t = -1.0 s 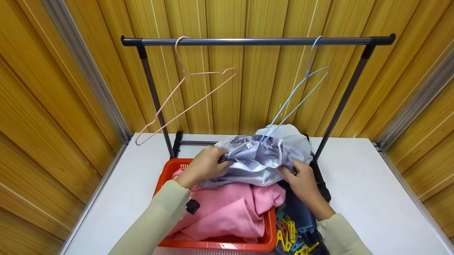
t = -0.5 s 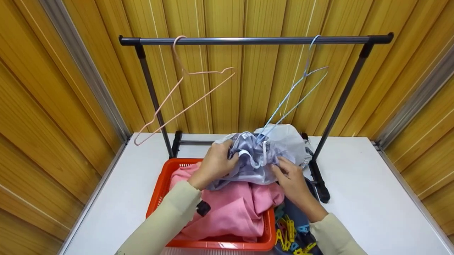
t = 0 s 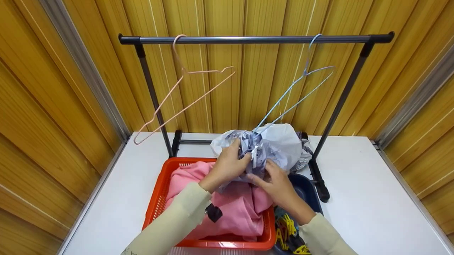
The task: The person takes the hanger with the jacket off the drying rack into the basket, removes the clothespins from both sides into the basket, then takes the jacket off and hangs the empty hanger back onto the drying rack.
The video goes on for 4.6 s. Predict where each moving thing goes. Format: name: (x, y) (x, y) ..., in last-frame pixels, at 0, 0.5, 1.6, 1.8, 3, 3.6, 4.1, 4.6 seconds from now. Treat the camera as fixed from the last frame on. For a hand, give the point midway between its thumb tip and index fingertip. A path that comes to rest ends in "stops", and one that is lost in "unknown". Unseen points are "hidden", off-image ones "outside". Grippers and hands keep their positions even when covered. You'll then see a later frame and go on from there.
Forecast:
grey and white patterned jacket: (261, 150) (261, 150) (260, 151) (257, 150) (260, 154) (252, 155) (238, 152) (223, 148)
left hand: (252, 152) (261, 159) (249, 157) (245, 152) (255, 153) (250, 151) unknown
right hand: (255, 170) (263, 167) (256, 163) (256, 163) (273, 169) (276, 161) (283, 159) (293, 151)

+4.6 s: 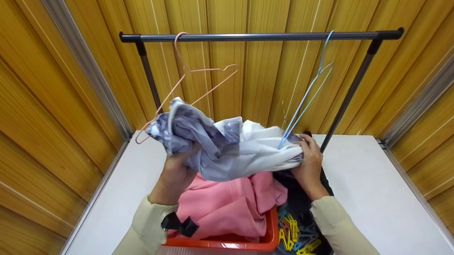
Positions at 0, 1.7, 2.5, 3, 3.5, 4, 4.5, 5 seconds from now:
grey and white patterned jacket: (226, 147) (263, 169) (246, 165) (227, 189) (222, 201) stops
left hand: (205, 136) (243, 167) (222, 157) (215, 176) (220, 179) (223, 175) (220, 204) (220, 205)

